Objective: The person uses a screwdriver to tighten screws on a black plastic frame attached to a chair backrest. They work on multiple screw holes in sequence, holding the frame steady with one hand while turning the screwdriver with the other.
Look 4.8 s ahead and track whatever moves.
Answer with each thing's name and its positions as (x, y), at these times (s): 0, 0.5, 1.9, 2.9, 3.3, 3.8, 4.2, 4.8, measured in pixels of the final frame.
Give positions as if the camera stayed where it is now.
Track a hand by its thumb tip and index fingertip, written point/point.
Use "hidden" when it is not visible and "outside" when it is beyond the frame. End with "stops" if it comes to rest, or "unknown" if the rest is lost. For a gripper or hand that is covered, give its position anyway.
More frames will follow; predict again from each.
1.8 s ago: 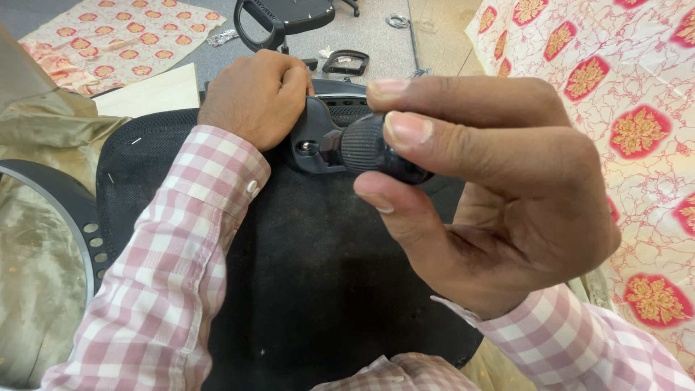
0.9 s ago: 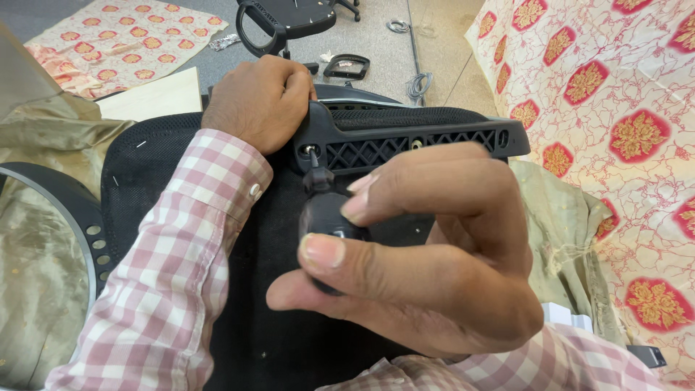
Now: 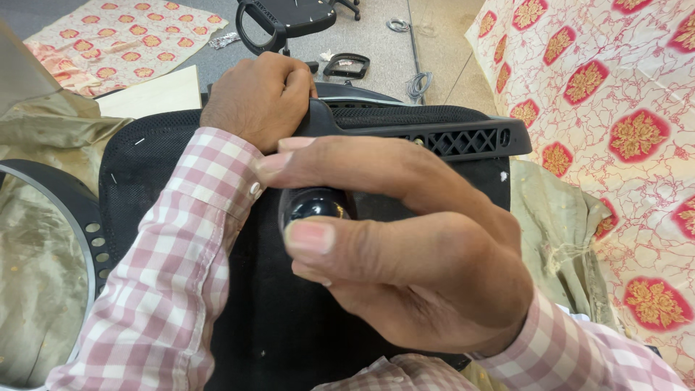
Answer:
black-handled screwdriver: (315, 209) (325, 206) (315, 264) (336, 247) (364, 202) (350, 149) (353, 167) (374, 196)
right hand: (294, 265)/(308, 225) (299, 268)/(328, 238) (316, 285)/(278, 276) (306, 288)/(351, 236) (322, 246)/(418, 205) (337, 187)/(388, 137) (337, 203)/(377, 166) (356, 240)/(393, 223)

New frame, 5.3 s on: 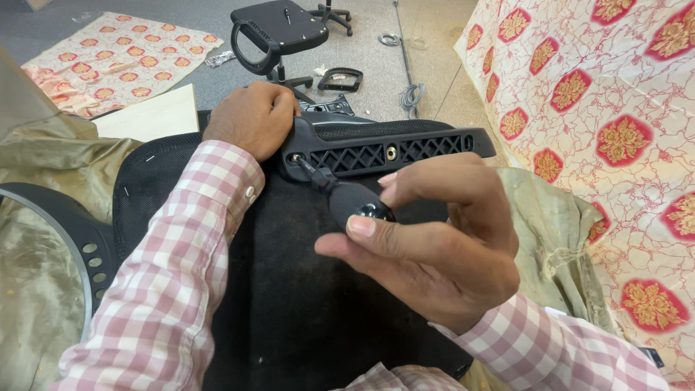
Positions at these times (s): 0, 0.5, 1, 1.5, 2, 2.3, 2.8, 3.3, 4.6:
black-handled screwdriver: (349, 202) (356, 186) (350, 180) (339, 192) (348, 162) (348, 164) (347, 158) (358, 157) (337, 162)
left hand: (285, 96)/(294, 112) (284, 97)/(293, 113) (284, 97)/(293, 112) (285, 96)/(293, 112) (283, 97)/(292, 116) (283, 98)/(292, 114) (286, 98)/(293, 111) (292, 101)/(284, 121) (313, 109)/(293, 126)
right hand: (324, 241)/(351, 220) (337, 216)/(370, 197) (331, 226)/(393, 193) (341, 224)/(362, 208) (352, 192)/(369, 176) (334, 191)/(372, 175) (333, 194)/(383, 158) (352, 180)/(391, 151) (318, 194)/(346, 168)

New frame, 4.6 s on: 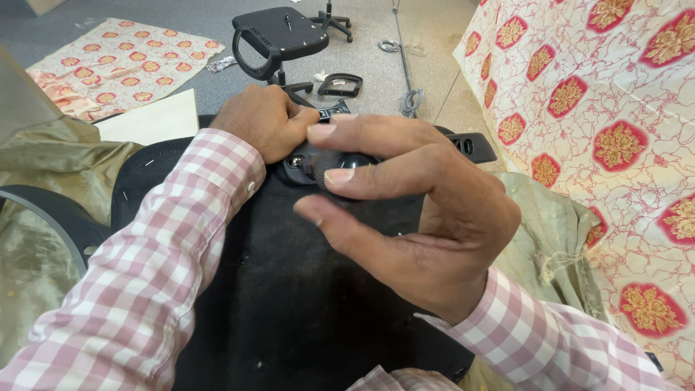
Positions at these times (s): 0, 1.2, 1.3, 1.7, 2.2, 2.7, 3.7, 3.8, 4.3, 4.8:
black-handled screwdriver: (335, 169) (334, 187) (326, 199) (331, 184) (332, 188) (343, 170) (315, 181) (322, 176) (306, 179) (314, 179)
left hand: (312, 114)/(292, 131) (315, 97)/(286, 135) (316, 97)/(287, 132) (312, 97)/(287, 135) (312, 97)/(286, 134) (312, 100)/(285, 137) (308, 101)/(288, 129) stops
right hand: (316, 201)/(344, 175) (307, 227)/(359, 203) (290, 241)/(343, 216) (298, 255)/(341, 207) (313, 222)/(338, 210) (335, 197)/(366, 172) (291, 232)/(339, 184) (298, 212)/(344, 175) (298, 208)/(323, 173) (307, 201)/(322, 172)

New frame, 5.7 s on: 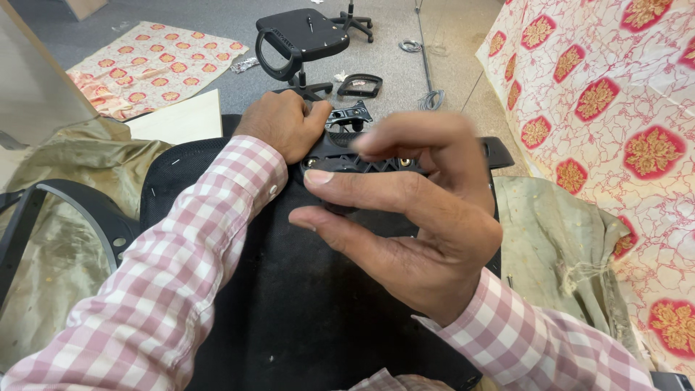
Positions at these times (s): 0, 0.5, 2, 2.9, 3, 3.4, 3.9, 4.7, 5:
black-handled screwdriver: (335, 201) (337, 174) (332, 173) (328, 200) (337, 184) (339, 166) (338, 167) (351, 274) (402, 187)
right hand: (305, 217)/(330, 176) (321, 201)/(322, 182) (306, 223)/(338, 197) (319, 221)/(327, 181) (316, 229)/(334, 194) (333, 211)/(336, 187) (338, 209)/(336, 194) (309, 301)/(323, 278) (334, 160)/(370, 168)

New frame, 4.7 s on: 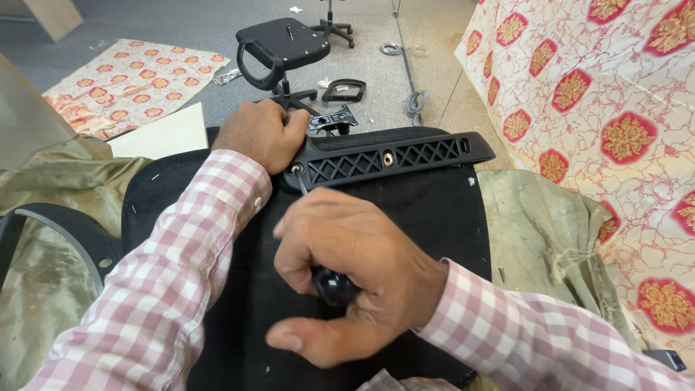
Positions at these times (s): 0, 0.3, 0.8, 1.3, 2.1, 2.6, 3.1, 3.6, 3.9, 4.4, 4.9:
black-handled screwdriver: (329, 277) (370, 188) (376, 166) (354, 102) (299, 178) (290, 177) (297, 159) (307, 177) (310, 175) (317, 173) (354, 169)
right hand: (287, 307)/(301, 284) (299, 165)/(339, 170) (292, 162)/(345, 128) (319, 107)/(358, 74) (264, 224)/(303, 153) (268, 212)/(283, 179) (286, 199)/(287, 170) (277, 226)/(291, 199) (317, 201)/(307, 207) (272, 203)/(322, 153) (342, 160)/(318, 165)

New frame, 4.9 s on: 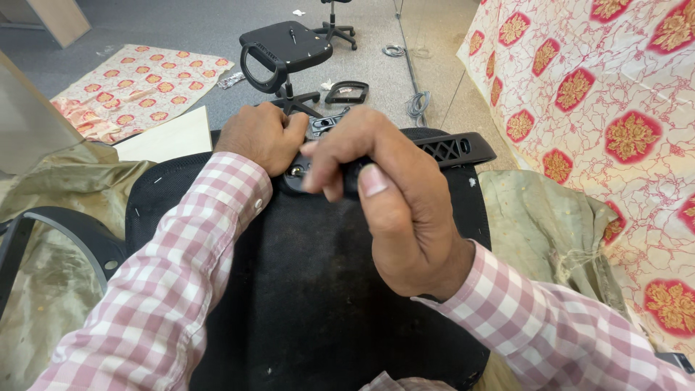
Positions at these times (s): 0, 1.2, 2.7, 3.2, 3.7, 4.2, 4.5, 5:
black-handled screwdriver: (353, 177) (324, 147) (278, 282) (328, 201) (348, 178) (337, 195) (333, 242) (295, 197)
right hand: (341, 168)/(318, 173) (290, 181)/(341, 140) (257, 340)/(268, 317) (321, 239)/(340, 176) (336, 205)/(388, 182) (336, 223)/(343, 212) (313, 253)/(309, 233) (274, 225)/(294, 177)

